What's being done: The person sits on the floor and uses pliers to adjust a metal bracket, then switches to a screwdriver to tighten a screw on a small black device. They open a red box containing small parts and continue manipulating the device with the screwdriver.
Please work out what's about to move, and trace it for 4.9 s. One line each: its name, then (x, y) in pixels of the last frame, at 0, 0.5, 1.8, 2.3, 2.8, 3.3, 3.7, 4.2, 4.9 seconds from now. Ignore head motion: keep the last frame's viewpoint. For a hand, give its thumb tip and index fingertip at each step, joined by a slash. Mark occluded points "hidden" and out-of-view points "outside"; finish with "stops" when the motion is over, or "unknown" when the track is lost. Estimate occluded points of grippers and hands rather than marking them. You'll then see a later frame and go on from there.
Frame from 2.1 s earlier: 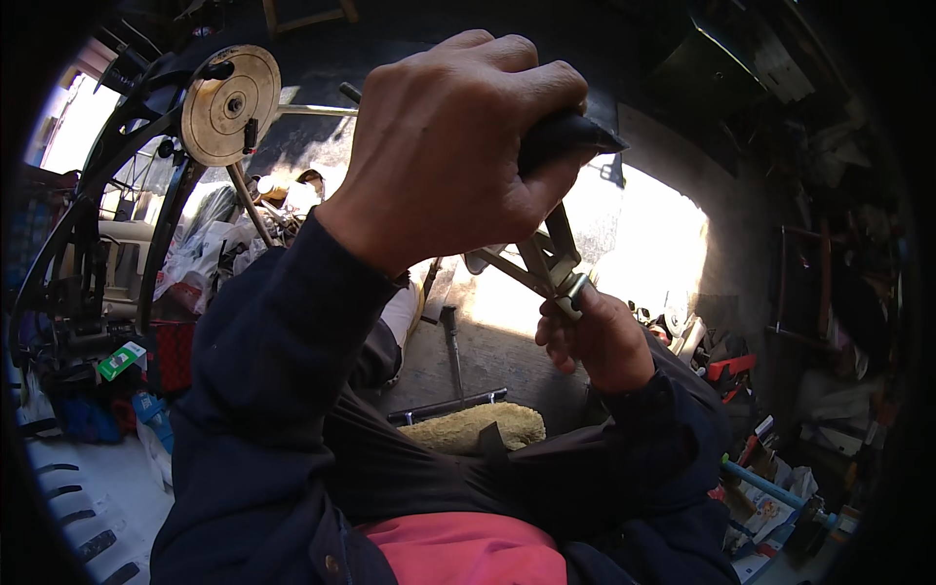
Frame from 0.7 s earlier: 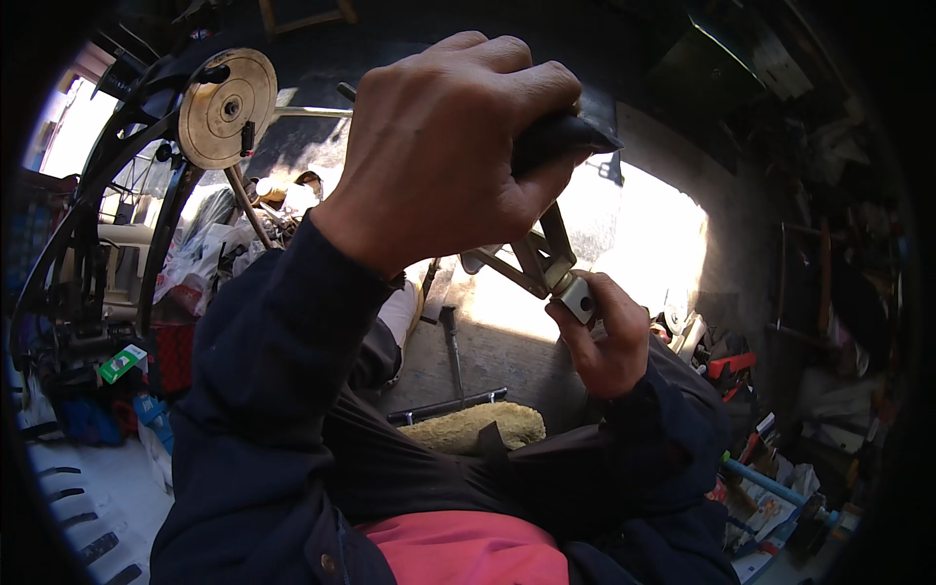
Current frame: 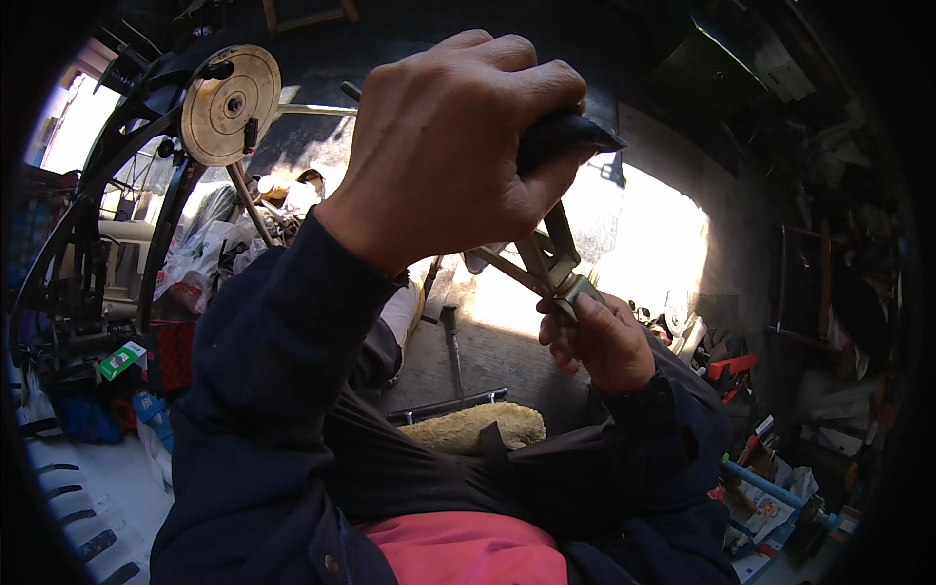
right hand: (584, 290)/(544, 308) (561, 309)/(557, 283) (597, 284)/(546, 302) (553, 314)/(564, 284) (596, 281)/(542, 308) (554, 312)/(568, 281) (598, 285)/(549, 301) (550, 318)/(563, 286) (596, 284)/(539, 312)

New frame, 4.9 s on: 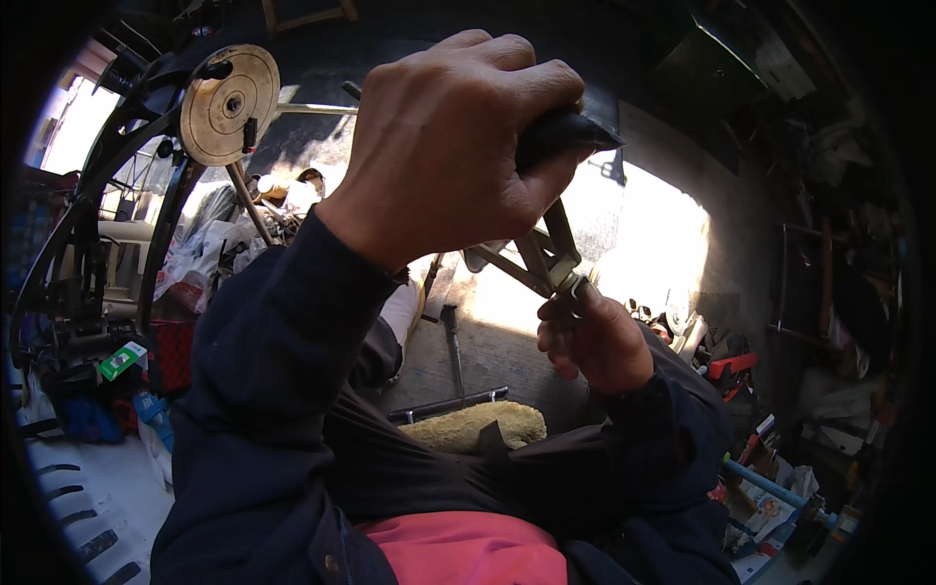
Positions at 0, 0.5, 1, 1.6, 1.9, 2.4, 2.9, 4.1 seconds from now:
right hand: (593, 282)/(537, 311) (551, 312)/(566, 288) (591, 284)/(537, 309) (550, 315)/(562, 276) (597, 280)/(541, 301) (553, 311)/(562, 280) (600, 280)/(542, 294) (585, 286)/(533, 304)

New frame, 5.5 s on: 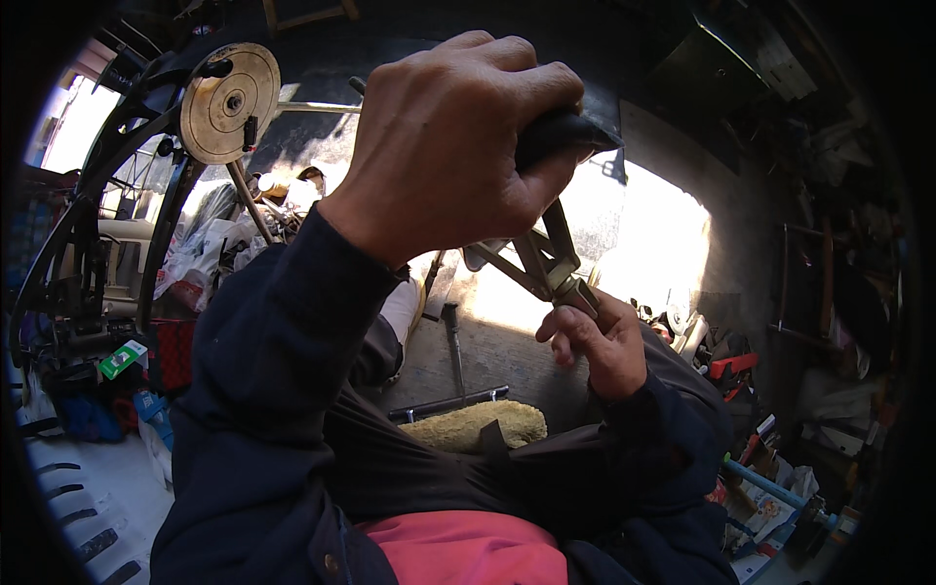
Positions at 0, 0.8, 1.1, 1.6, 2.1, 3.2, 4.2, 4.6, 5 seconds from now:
right hand: (561, 309)/(546, 296) (577, 293)/(537, 307) (550, 315)/(560, 280) (588, 286)/(537, 300) (551, 315)/(561, 280) (565, 308)/(551, 287) (574, 306)/(557, 283) (588, 285)/(531, 311) (548, 315)/(559, 284)

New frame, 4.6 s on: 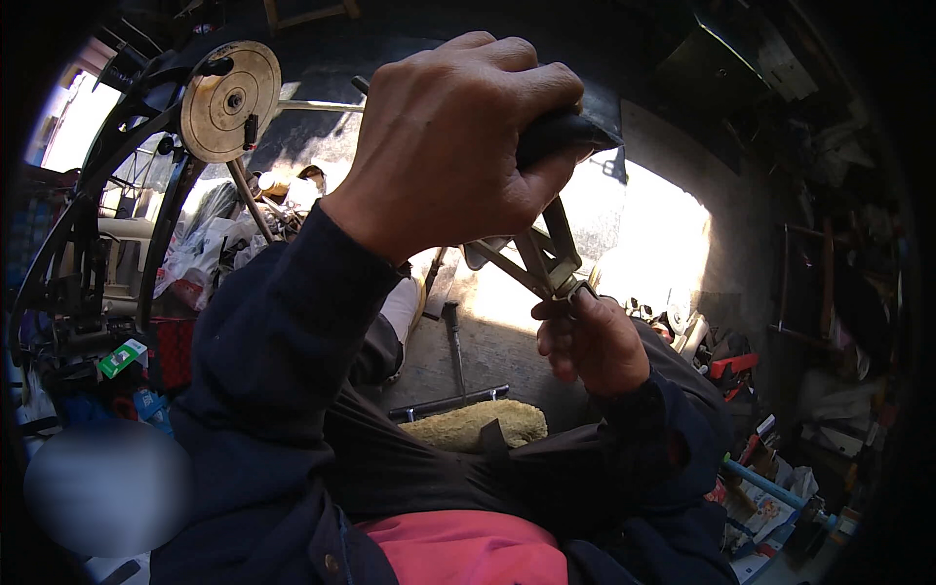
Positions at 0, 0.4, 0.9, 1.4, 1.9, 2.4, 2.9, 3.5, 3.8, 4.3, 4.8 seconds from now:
right hand: (589, 284)/(532, 310) (549, 315)/(560, 284) (585, 289)/(537, 305) (547, 318)/(558, 289) (594, 284)/(532, 309) (546, 316)/(556, 296) (586, 293)/(544, 300) (549, 317)/(539, 303) (555, 317)/(542, 305) (558, 317)/(546, 304) (552, 313)/(553, 289)

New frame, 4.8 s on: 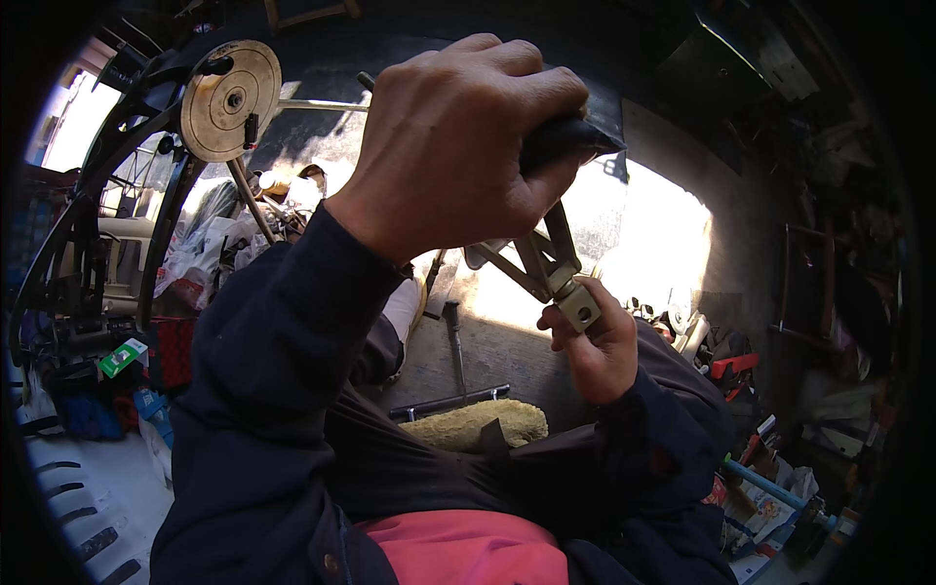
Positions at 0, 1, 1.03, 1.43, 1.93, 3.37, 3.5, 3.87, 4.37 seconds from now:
right hand: (553, 313)/(554, 288) (575, 300)/(541, 295) stops

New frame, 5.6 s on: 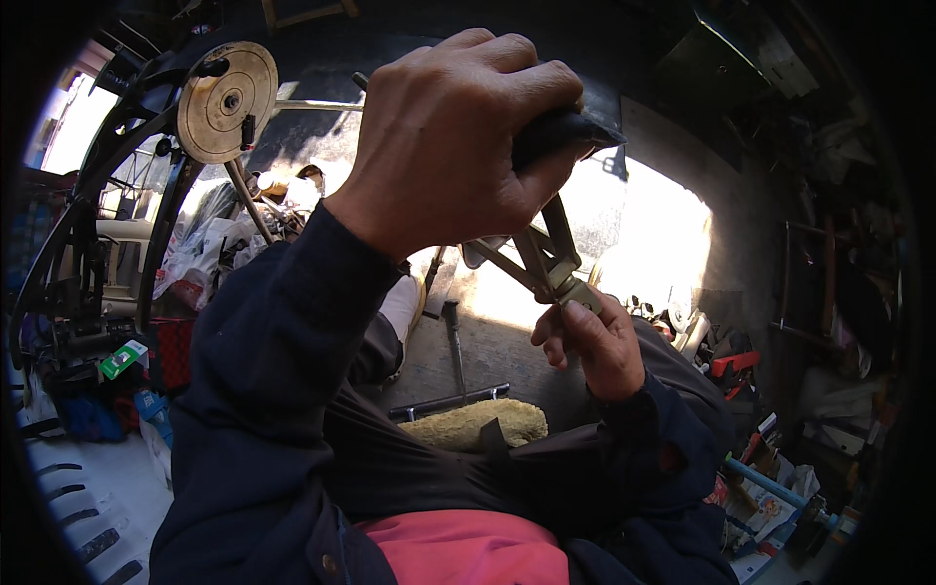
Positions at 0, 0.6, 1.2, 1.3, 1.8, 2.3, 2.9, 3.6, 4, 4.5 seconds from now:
left hand: (566, 149)/(563, 103) (575, 146)/(566, 104) (574, 144)/(566, 102) (575, 145)/(567, 103) (574, 151)/(569, 118) (586, 150)/(581, 119) (583, 148)/(579, 118) (574, 146)/(577, 115) (578, 147)/(573, 109) unknown

